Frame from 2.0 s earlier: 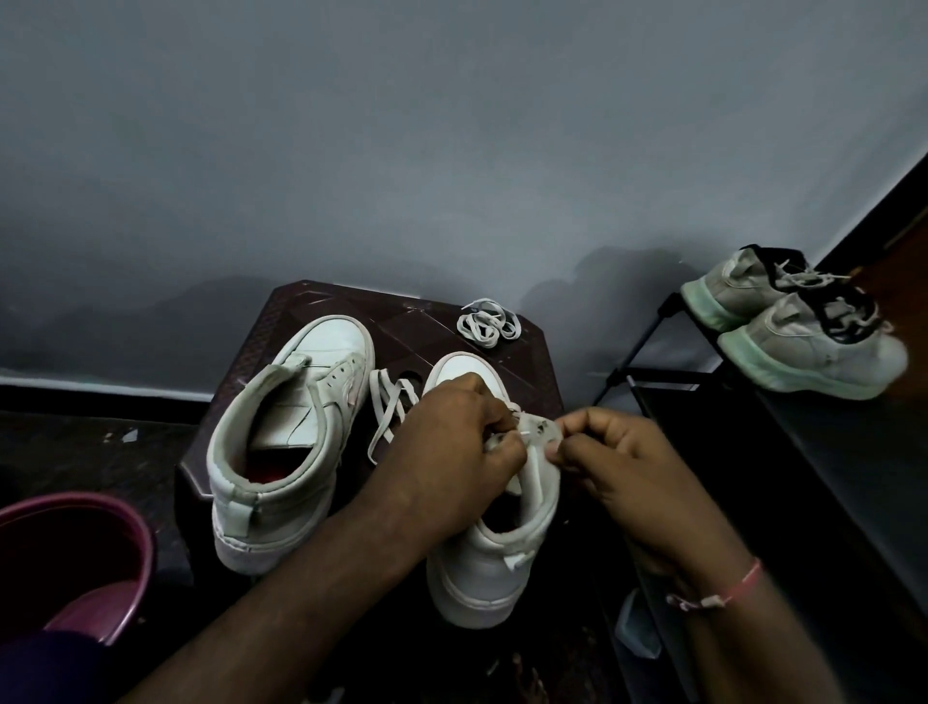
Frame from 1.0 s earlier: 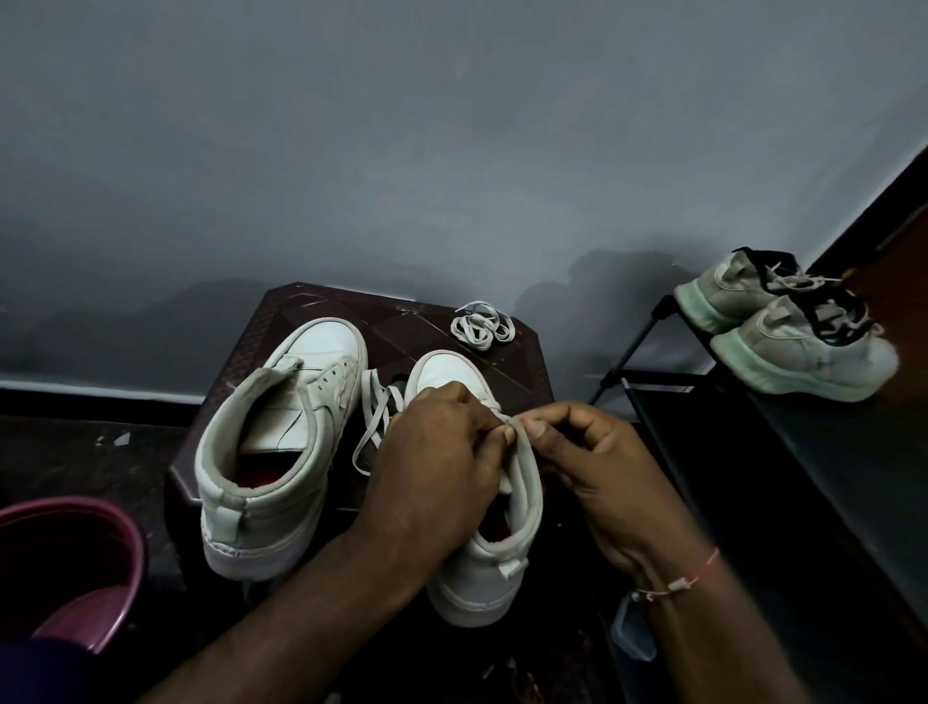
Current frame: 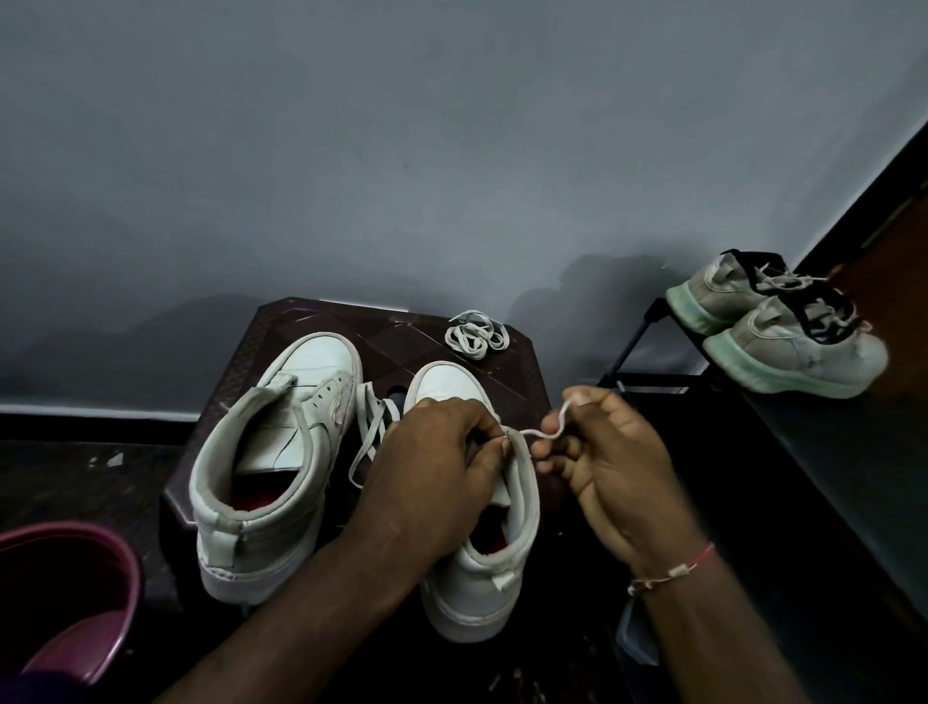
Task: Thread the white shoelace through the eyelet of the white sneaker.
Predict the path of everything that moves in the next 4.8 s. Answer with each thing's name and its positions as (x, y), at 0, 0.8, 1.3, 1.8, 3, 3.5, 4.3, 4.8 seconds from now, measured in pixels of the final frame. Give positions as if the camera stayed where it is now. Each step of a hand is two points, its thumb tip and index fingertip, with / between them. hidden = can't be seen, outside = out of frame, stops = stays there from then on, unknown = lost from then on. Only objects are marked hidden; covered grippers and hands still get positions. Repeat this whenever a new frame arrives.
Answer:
white shoelace: (536, 433) (527, 423) (550, 433) (520, 433) (497, 425) (551, 423) (536, 439) (536, 451)
left hand: (507, 434)/(504, 440) (504, 437)/(512, 425) (503, 436)/(511, 422) (506, 437)/(510, 426) (501, 448)/(500, 443) (508, 448)/(508, 439) (482, 453)/(489, 423) (467, 449)/(458, 419)
right hand: (571, 396)/(566, 397) (565, 412)/(554, 418) (656, 362)/(670, 360) (523, 439)/(523, 448) (493, 431)/(484, 445) (581, 374)/(578, 399) (599, 365)/(604, 410) (527, 403)/(585, 432)

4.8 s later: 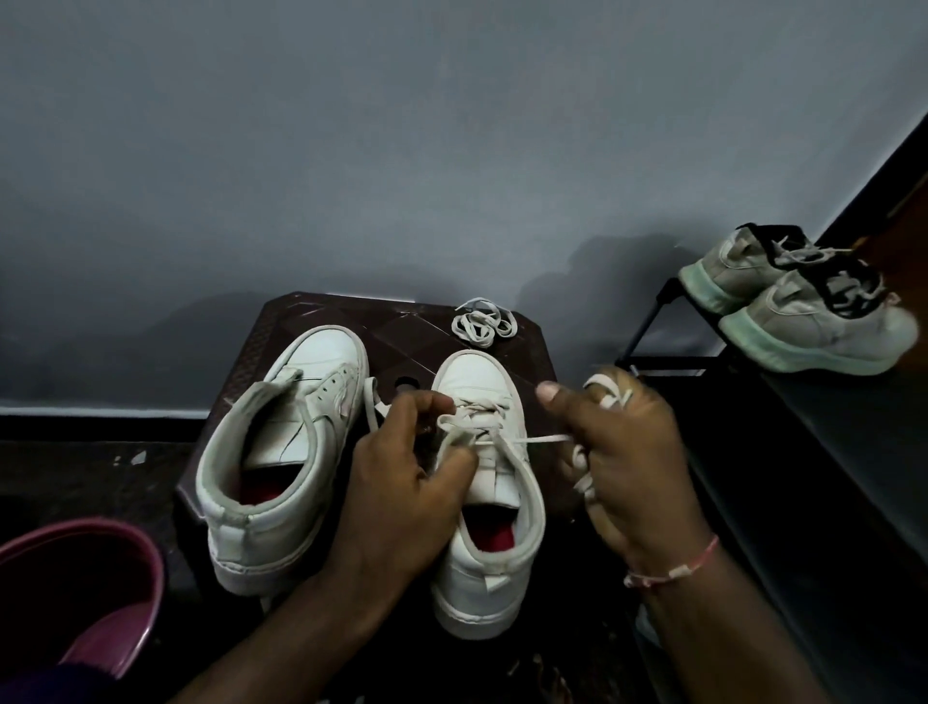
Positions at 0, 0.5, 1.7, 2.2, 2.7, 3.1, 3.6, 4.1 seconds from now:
white shoelace: (544, 438) (506, 435) (480, 423) (481, 414) (503, 415) (508, 412) (468, 411) (447, 404)
left hand: (472, 438)/(464, 408) (486, 443)/(476, 435) (441, 388)/(452, 408) (442, 417)/(449, 384) (495, 403)/(480, 415) (499, 410)/(486, 424) (441, 324)/(456, 333) (450, 372)/(462, 358)
right hand: (534, 389)/(594, 417) (484, 446)/(506, 439) (504, 457)/(516, 440) (492, 451)/(512, 445) stops

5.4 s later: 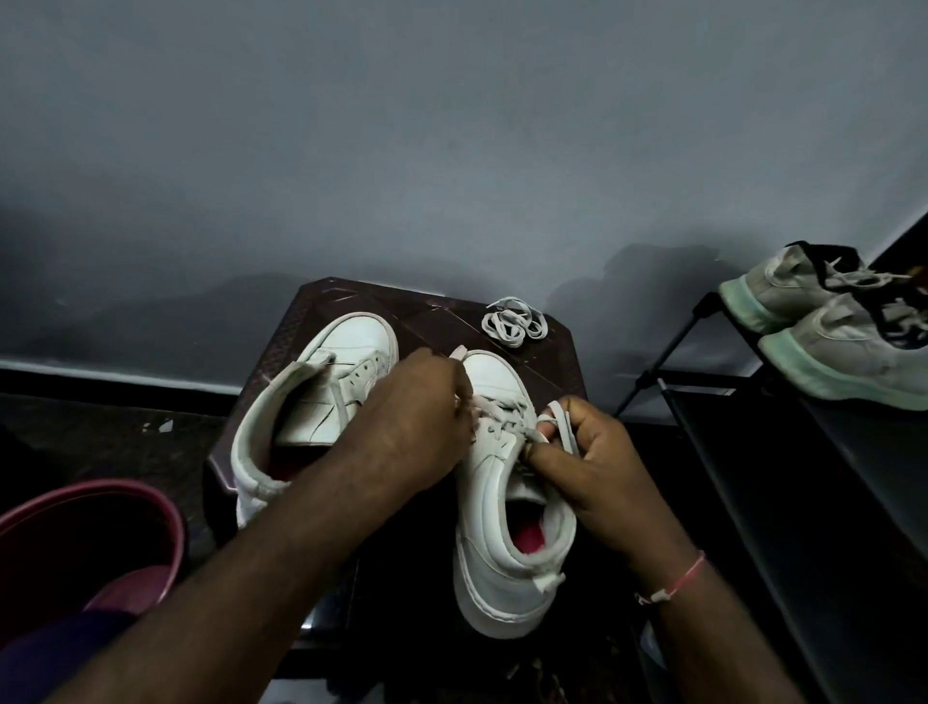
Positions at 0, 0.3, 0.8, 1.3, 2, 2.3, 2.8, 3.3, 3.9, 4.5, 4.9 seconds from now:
white high-top sneaker: (509, 494) (507, 496) (504, 493) (498, 495) (486, 493) (484, 481) stops
white shoelace: (503, 415) (518, 422) (535, 412) (539, 458) (534, 432) (538, 432) (527, 413) (546, 423) (498, 409) (530, 364) (549, 346)
left hand: (475, 403)/(472, 382) (504, 398)/(515, 401) (533, 391)/(551, 367) (503, 477)/(515, 372) (522, 450)/(523, 421) (524, 420)/(528, 396) (530, 431)/(526, 421) (518, 418)/(516, 423) (464, 356)/(453, 346) (542, 368)/(549, 334) (567, 381)/(559, 293)
right hand: (521, 451)/(541, 442) (519, 452)/(540, 444) (511, 446)/(545, 443) (541, 408)/(582, 443) (512, 426)/(501, 448) (525, 412)/(519, 431) (521, 418)/(528, 441) (581, 380)/(568, 399) (541, 391)/(543, 394) (526, 366)/(515, 364) (555, 347)/(540, 365)

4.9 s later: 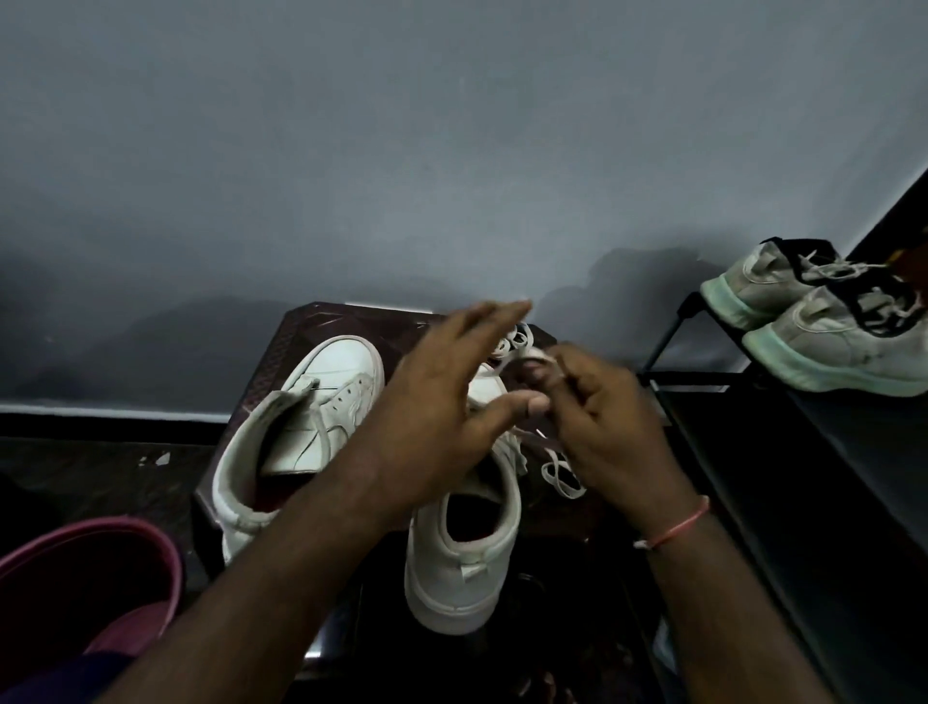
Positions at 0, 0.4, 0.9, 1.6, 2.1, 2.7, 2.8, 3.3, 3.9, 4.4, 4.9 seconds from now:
white shoelace: (525, 360) (468, 360) (463, 347) (497, 384) (477, 416) (473, 421) (473, 421) (470, 419) (483, 435) (484, 418) (464, 423)
left hand: (542, 394)/(530, 308) (416, 323)/(412, 304) (418, 333)/(412, 297) (496, 442)/(480, 391) (463, 481)/(449, 483) (467, 480)/(449, 491) (471, 485)/(449, 490) (456, 456)/(450, 450) (459, 444)/(464, 424) (476, 450)/(466, 446) (497, 462)/(480, 463)
right hand: (530, 361)/(518, 379) (527, 384)/(518, 368) (531, 373)/(513, 355) (510, 403)/(513, 395) (495, 436)/(501, 426) (484, 447)/(490, 443) (484, 448)/(489, 447) (475, 442)/(490, 449) (480, 455)/(484, 454) (486, 443)/(496, 413) (484, 453)/(486, 413)

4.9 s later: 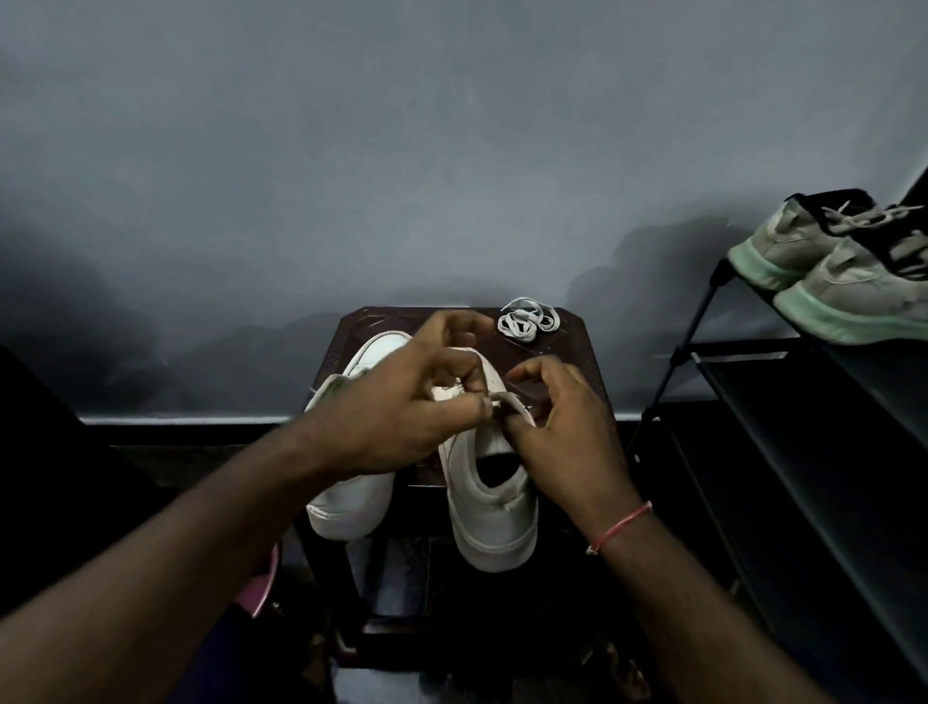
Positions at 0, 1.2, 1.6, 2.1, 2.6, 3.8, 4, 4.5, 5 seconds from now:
white high-top sneaker: (486, 459) (475, 455) (476, 454) (479, 452) (478, 450) (487, 448) (500, 437) (488, 447) (508, 438)
white shoelace: (471, 380) (468, 404) (467, 405) (467, 389) (473, 387) (475, 377) (461, 365) (488, 383) (473, 367)
left hand: (498, 407)/(488, 412) (452, 397)/(458, 416) (450, 398)/(463, 416) (460, 395)/(476, 406) (452, 381)/(460, 399) (490, 368)/(464, 418) (423, 317)/(456, 354) (474, 386)/(474, 401) (431, 319)/(461, 350)
right hand: (504, 415)/(501, 380) (474, 411)/(487, 403) (464, 409)/(475, 407) (468, 406)/(475, 397) (481, 420)/(479, 372) (499, 405)/(510, 385) (520, 397)/(534, 377) (498, 404)/(508, 386) (529, 399)/(539, 397)

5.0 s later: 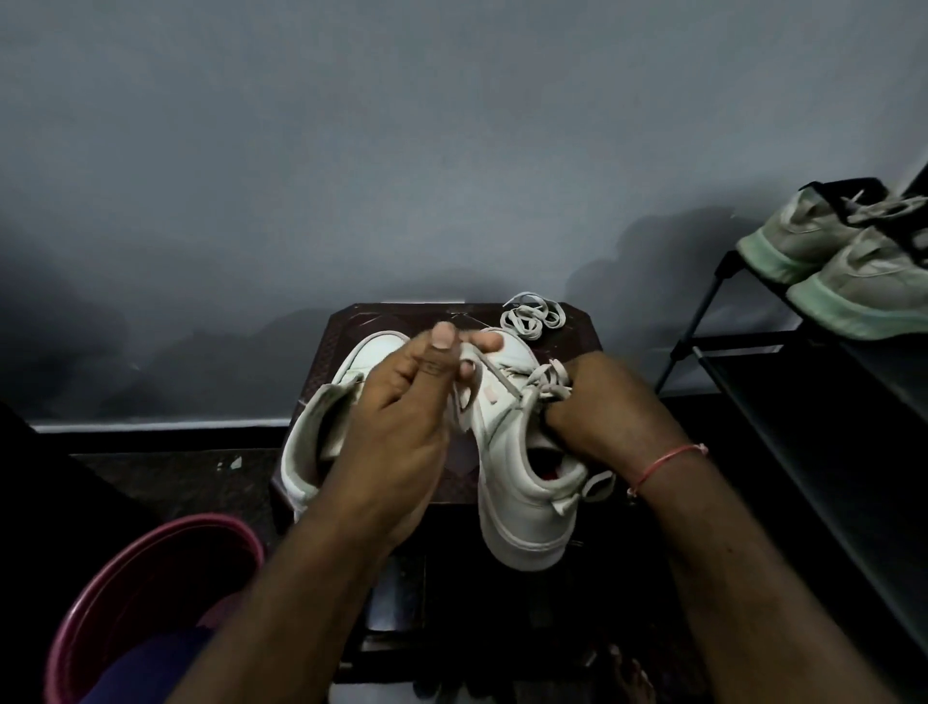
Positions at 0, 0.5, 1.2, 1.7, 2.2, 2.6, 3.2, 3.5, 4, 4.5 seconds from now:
white high-top sneaker: (523, 447) (516, 453) (514, 458) (512, 449) (517, 469) (519, 483) (521, 480) (520, 478) (527, 483) (528, 483)
white shoelace: (503, 377) (512, 400) (511, 397) (520, 409) (519, 446) (524, 479) (508, 472) (505, 457) (522, 438) (526, 417)
left hand: (452, 323)/(489, 358) (511, 418)/(487, 459) (487, 396)/(489, 407) (499, 439)/(493, 464) (534, 477)/(517, 461) (535, 524)/(498, 506) (543, 518)/(505, 464) (538, 489)/(512, 452) (510, 447)/(512, 459) (507, 433)/(514, 433)
right hand: (547, 405)/(555, 401) (539, 405)/(546, 400) (503, 411)/(539, 420) (570, 393)/(571, 416) (569, 473)/(617, 485) (564, 467)/(588, 458) (532, 485)/(521, 469) (527, 451)/(526, 440) (539, 464)/(552, 445) (545, 415)/(544, 412)

